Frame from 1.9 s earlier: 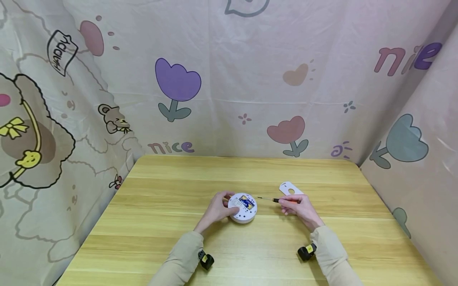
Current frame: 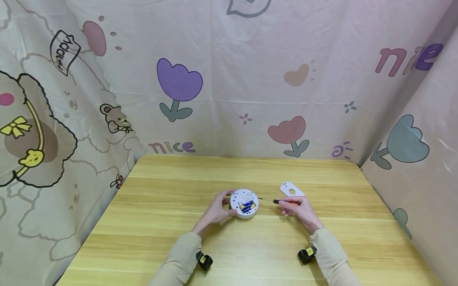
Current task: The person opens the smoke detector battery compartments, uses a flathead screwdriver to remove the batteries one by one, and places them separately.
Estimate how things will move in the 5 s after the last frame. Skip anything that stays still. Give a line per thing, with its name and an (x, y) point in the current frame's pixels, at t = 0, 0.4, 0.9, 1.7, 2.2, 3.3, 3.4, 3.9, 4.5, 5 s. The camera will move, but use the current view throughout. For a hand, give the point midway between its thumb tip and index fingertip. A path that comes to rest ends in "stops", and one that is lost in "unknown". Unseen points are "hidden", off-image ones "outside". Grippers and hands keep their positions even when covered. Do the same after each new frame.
blue and yellow battery: (246, 205) (245, 205) (246, 205) (247, 205) (247, 205) (245, 204) (238, 204) stops
right hand: (277, 205) (278, 204) (278, 205) (273, 206) (266, 205) (271, 205) stops

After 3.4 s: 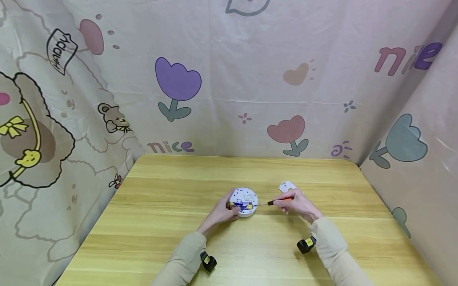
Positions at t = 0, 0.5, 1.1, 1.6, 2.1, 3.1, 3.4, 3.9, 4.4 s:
orange and black screwdriver: (274, 203) (274, 202) (274, 202) (274, 203) (275, 203) (280, 203) (282, 201) (286, 200) (282, 201)
right hand: (271, 205) (272, 205) (271, 203) (271, 205) (272, 205) (278, 205) (279, 204) (284, 201) (279, 204)

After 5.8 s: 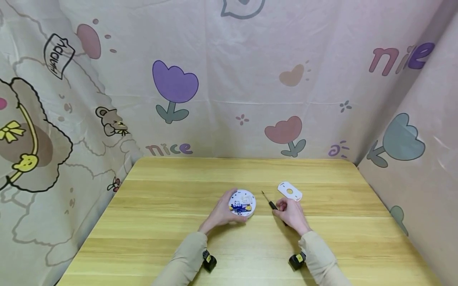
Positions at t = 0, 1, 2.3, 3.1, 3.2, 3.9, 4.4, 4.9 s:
blue and yellow battery: (244, 209) (244, 209) (245, 209) (249, 209) (250, 209) (259, 204) (265, 202) (272, 199)
right hand: (271, 211) (249, 210) (246, 211) (250, 208) (250, 207) (260, 203) (267, 202) (275, 201)

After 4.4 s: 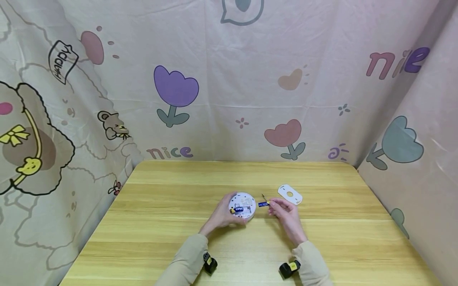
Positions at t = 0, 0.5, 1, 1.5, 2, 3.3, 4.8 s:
blue and yellow battery: (266, 204) (272, 202) (276, 203) stops
right hand: (267, 204) (275, 203) (278, 207) (277, 209) (277, 210) (277, 207) (235, 213)

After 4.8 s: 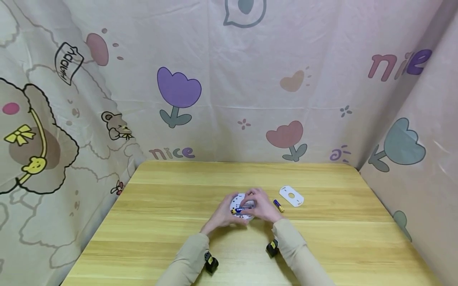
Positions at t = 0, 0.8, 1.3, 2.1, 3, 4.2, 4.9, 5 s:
blue and yellow battery: (238, 211) (238, 208) (242, 203) (256, 193) (269, 191) (286, 202) stops
right hand: (236, 213) (235, 212) (239, 208) (252, 197) (269, 194) (287, 205) (284, 207) (283, 208)

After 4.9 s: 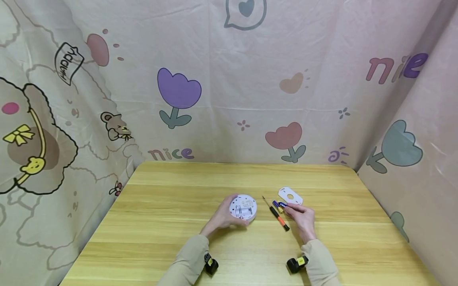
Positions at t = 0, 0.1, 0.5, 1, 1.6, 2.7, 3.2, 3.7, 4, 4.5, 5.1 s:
right hand: (283, 208) (282, 209) (281, 210) (281, 211) (281, 211) (295, 202) (299, 201) (298, 201) (298, 201) (296, 202) (294, 203)

